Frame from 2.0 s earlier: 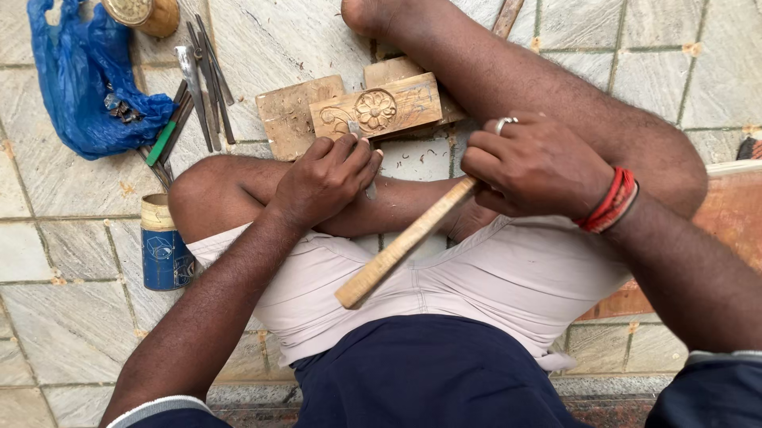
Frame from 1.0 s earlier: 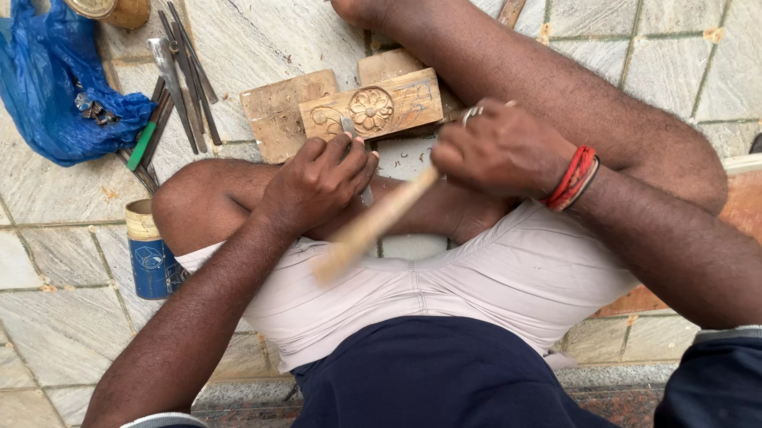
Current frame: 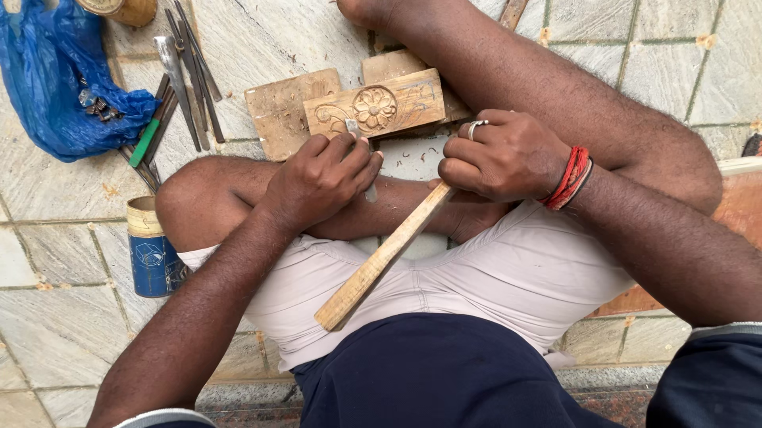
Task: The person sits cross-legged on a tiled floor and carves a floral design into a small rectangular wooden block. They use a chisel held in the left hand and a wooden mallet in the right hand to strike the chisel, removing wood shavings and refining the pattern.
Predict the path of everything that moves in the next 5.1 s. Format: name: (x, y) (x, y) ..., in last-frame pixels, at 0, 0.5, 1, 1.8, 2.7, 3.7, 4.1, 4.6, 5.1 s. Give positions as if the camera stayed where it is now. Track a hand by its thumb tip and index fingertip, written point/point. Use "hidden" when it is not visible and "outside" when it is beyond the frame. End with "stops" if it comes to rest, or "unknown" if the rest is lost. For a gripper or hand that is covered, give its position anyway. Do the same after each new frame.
wooden stick mallet: (386, 254) (380, 204) (383, 216) (419, 52) outside (460, 60) (458, 69) (443, 87) (458, 51)
flat steel chisel: (357, 138) (356, 139) (358, 139) (296, 91) hidden (294, 64) (324, 50) (335, 51) (343, 52)
left hand: (364, 165)/(372, 150) (361, 168)/(367, 152) (360, 168)/(372, 153) (300, 104)/(285, 92) (294, 112)/(301, 135) (302, 63)/(297, 46) (338, 63)/(326, 44) (347, 64)/(330, 49) (356, 65)/(340, 42)
right hand: (450, 169)/(464, 163) (438, 160)/(467, 151) (438, 162)/(466, 154) (423, 146)/(440, 146) (438, 88)/(449, 96) (480, 139)/(463, 125) (479, 148)/(478, 104) (460, 149)/(463, 87) (424, 64)/(438, 60)

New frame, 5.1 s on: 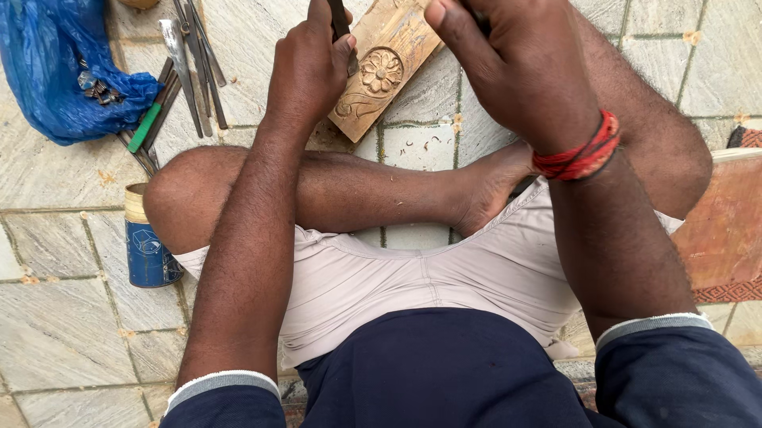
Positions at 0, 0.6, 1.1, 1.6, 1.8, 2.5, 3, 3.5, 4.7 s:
wooden stick mallet: (467, 10) (449, 15) (482, 51) (561, 29) (560, 29) (514, 39) (566, 40) (552, 37) (441, 52)
flat steel chisel: (341, 24) (343, 25) (352, 67) (396, 96) (412, 106) (419, 97) (420, 100) (420, 97) (323, 60)
left hand: (353, 38)/(338, 14) (351, 41)/(337, 17) (371, 75)/(383, 62) (469, 123)/(481, 107) (462, 102)/(468, 100) (454, 93)/(453, 91) (455, 96)/(454, 98) (456, 93)/(457, 87) (336, 64)/(324, 53)
right hand: (436, 20)/(445, 20) (428, 24)/(452, 31) (506, 132)/(498, 102) (550, 124)/(550, 89) (545, 128)/(545, 92) (491, 158)/(513, 115) (513, 158)/(526, 120) (516, 151)/(534, 109) (452, 125)/(461, 59)

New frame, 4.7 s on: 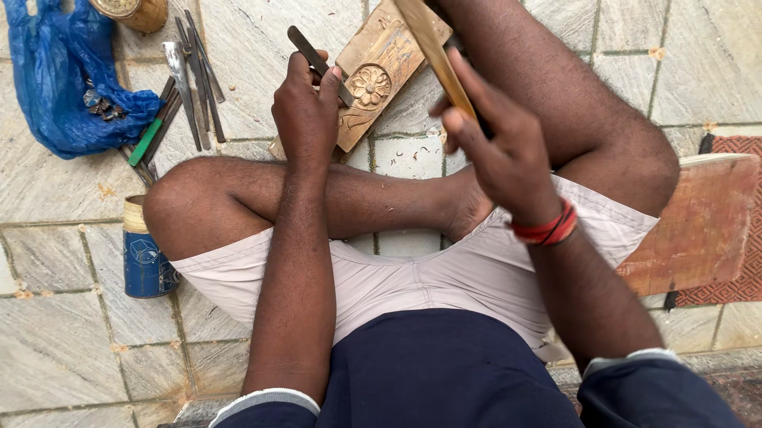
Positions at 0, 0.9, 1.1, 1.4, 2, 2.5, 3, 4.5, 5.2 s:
wooden stick mallet: (433, 53) (315, 21) (314, 14) (312, 4) (289, 5) (302, 35) outside (298, 59) (284, 66)
flat steel chisel: (320, 65) (323, 64) (322, 64) (322, 67) (321, 75) (330, 82) (324, 75) (336, 94) (328, 100)
left hand: (333, 70)/(321, 59) (336, 70)/(322, 63) (335, 70)/(322, 61) (335, 73)/(321, 65) (332, 73)/(319, 70) (335, 77)/(318, 75) (336, 79)/(320, 78) (331, 89)/(318, 88) (332, 96)/(318, 94)
right hand: (444, 120)/(451, 60) (341, 46)/(351, 25) (339, 30)/(350, 19) (334, 40)/(333, 5) (352, 44)/(347, 3) (358, 57)/(349, 25) (323, 48)/(327, 14) (364, 72)/(357, 49) (359, 77)/(331, 51)

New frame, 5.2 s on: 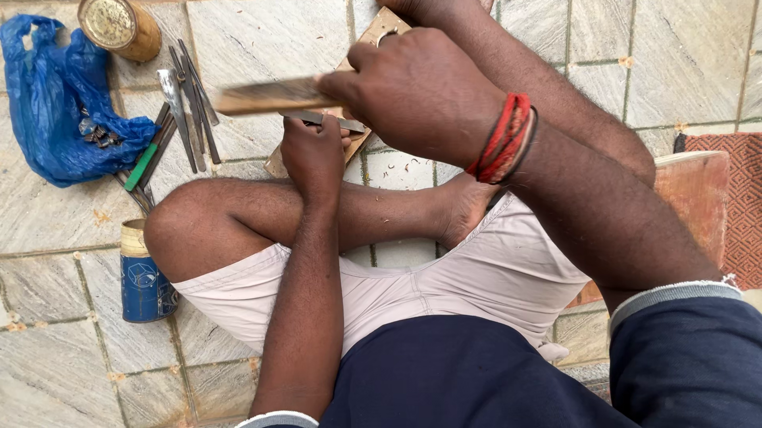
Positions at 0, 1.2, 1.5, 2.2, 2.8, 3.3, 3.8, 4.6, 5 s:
wooden stick mallet: (283, 95) (242, 107) (265, 112) (457, 68) (432, 206) (420, 211) (405, 193) (394, 209) (389, 212)
flat steel chisel: (324, 120) (314, 125) (325, 126) (313, 132) (357, 144) (356, 134) stops
left hand: (328, 116)/(314, 114) (326, 117)/(320, 118) (331, 114)/(322, 115) (333, 129)/(320, 127) (367, 163)/(369, 147) (372, 160)/(376, 138) (373, 162)/(378, 135) (364, 157)/(370, 140) (363, 161)/(369, 145)
right hand: (354, 102)/(327, 79) (340, 123)/(310, 88) (354, 119)/(328, 93) (478, 143)/(473, 114) (484, 138)/(497, 135) (433, 135)/(459, 117) (437, 122)/(452, 111) (429, 141)/(449, 129) (428, 156)/(446, 140)

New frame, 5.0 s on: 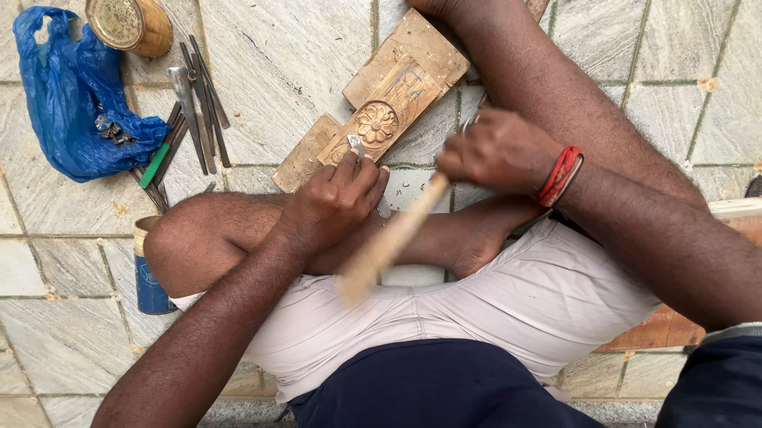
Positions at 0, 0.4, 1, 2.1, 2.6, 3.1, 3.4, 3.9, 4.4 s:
wooden stick mallet: (393, 238) (391, 246) (393, 260) (379, 226) (389, 231) (412, 250) (423, 267) (393, 227) (410, 275)
left hand: (368, 182)/(377, 164) (371, 181)/(372, 166) (362, 180)/(362, 169) (349, 172)/(354, 164) (344, 160)/(356, 153) (372, 179)/(385, 165) (375, 178)/(386, 160) (364, 173)/(369, 165) (364, 176)/(365, 166)
right hand: (442, 179)/(465, 163) (442, 176)/(467, 165) (438, 187)/(464, 169) (440, 198)/(473, 174) (457, 172)/(480, 165) (454, 181)/(482, 166) (451, 185)/(480, 159) (452, 179)/(490, 158) (446, 202)/(481, 175)

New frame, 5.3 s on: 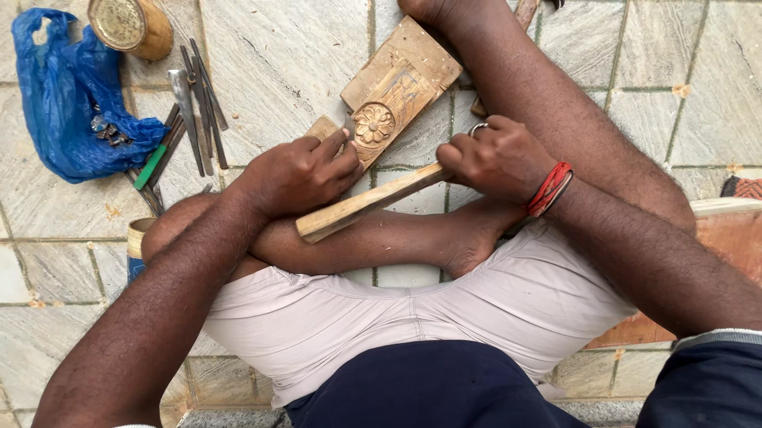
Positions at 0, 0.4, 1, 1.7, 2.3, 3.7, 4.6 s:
wooden stick mallet: (375, 201) (379, 211) (623, 75) (532, 67) (489, 68) (452, 19) (391, 40)
flat steel chisel: (350, 138) (345, 145) (327, 115) (357, 101) (381, 56) (397, 56) (400, 56)
left hand: (343, 161)/(348, 158) (342, 146)/(351, 141) (322, 109)/(340, 113) (361, 106)/(350, 83) (385, 66)/(377, 50) (396, 60)/(388, 49) (404, 61)/(391, 51)
right hand: (439, 173)/(473, 162) (455, 155)/(475, 151) (563, 165)/(533, 161) (518, 152)/(501, 140) (501, 132)/(496, 89) (445, 44)/(471, 31) (444, 72)/(419, 25)

